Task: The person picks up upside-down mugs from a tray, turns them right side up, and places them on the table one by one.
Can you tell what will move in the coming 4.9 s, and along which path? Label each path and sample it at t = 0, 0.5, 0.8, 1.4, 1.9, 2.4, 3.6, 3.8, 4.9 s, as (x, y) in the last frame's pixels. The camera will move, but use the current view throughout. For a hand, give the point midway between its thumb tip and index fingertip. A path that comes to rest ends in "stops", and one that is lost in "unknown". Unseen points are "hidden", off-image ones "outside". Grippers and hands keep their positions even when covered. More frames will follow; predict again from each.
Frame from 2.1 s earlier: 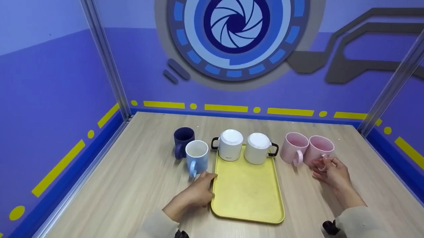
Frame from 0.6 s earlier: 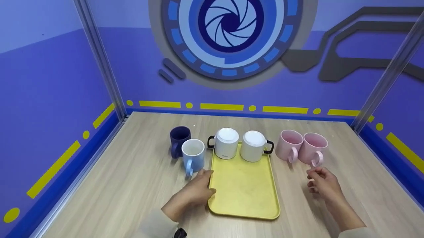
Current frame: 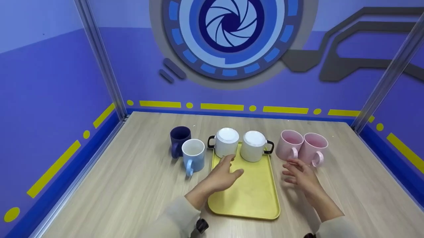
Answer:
white ribbed mug with black handle: (252, 146) (252, 146) (252, 146) (254, 145) (254, 145) (256, 146) (259, 154) (258, 156) (250, 183)
left hand: (241, 164) (250, 155) (248, 153) (248, 151) (247, 153) (253, 154) (258, 159) (256, 162) (253, 185)
right hand: (288, 164) (279, 154) (277, 152) (273, 149) (273, 149) (276, 149) (279, 156) (278, 159) (274, 183)

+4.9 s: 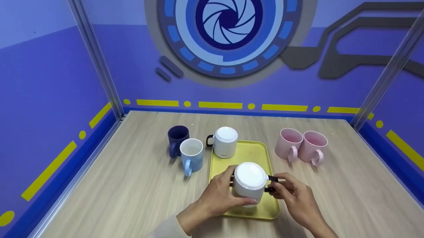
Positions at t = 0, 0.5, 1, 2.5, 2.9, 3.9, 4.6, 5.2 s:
white ribbed mug with black handle: (250, 184) (250, 192) (249, 195) (249, 199) (248, 198) (250, 206) (253, 206) (250, 203)
left hand: (252, 185) (253, 194) (252, 195) (245, 200) (245, 199) (249, 198) (251, 206) (253, 210)
right hand: (274, 183) (273, 191) (272, 191) (272, 193) (276, 208) (273, 216) (275, 207) (274, 206)

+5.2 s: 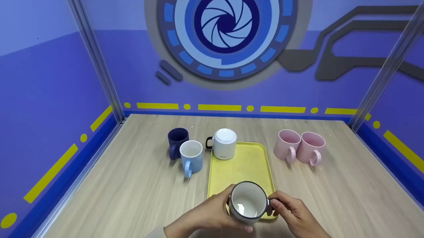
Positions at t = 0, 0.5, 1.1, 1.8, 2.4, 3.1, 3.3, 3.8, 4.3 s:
white ribbed mug with black handle: (248, 203) (248, 204) (249, 205) (250, 204) (250, 206) (253, 206) (256, 203) (266, 194) (286, 183)
left hand: (252, 209) (252, 209) (252, 209) (253, 209) (249, 210) (219, 195) (212, 192) stops
right hand: (272, 206) (274, 198) (275, 200) (272, 204) (271, 206) (275, 204) (276, 203) (288, 197) (305, 189)

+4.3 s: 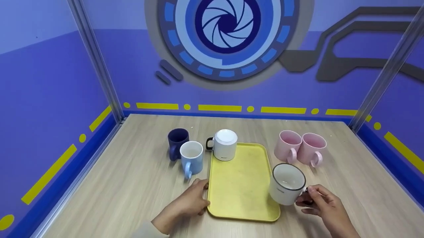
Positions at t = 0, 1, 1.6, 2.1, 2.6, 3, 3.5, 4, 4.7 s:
white ribbed mug with black handle: (287, 184) (310, 173) (309, 170) stops
right hand: (306, 191) (322, 184) (320, 181) (323, 180) (331, 184) (330, 190) (317, 189) (316, 189) (290, 184)

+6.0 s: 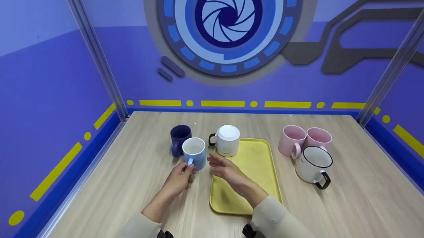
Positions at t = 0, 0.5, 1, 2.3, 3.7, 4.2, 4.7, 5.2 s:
white ribbed mug with black handle: (227, 141) (227, 141) (227, 141) (229, 140) (247, 162) (252, 177) stops
left hand: (196, 170) (197, 164) (221, 156) (224, 141) (227, 162) (231, 174) (232, 178) (233, 186)
right hand: (214, 163) (217, 159) (234, 153) (234, 142) (250, 160) (255, 175) (254, 179) (256, 173)

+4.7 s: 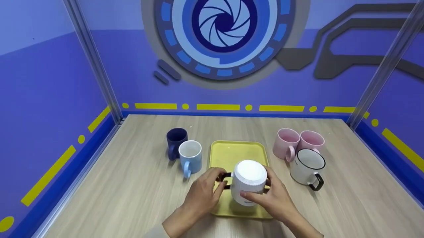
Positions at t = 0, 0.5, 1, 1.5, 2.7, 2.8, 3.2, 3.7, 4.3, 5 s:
white ribbed mug with black handle: (248, 182) (250, 180) (250, 181) (249, 181) (248, 185) (248, 186) (247, 189) (247, 189) (246, 193) (236, 192)
left hand: (228, 180) (230, 188) (230, 188) (232, 193) (231, 192) (231, 191) (232, 191) (231, 190) (229, 193) (219, 195)
right hand: (250, 181) (252, 175) (252, 175) (259, 170) (260, 182) (258, 185) (254, 190) (253, 190) (255, 196) (272, 195)

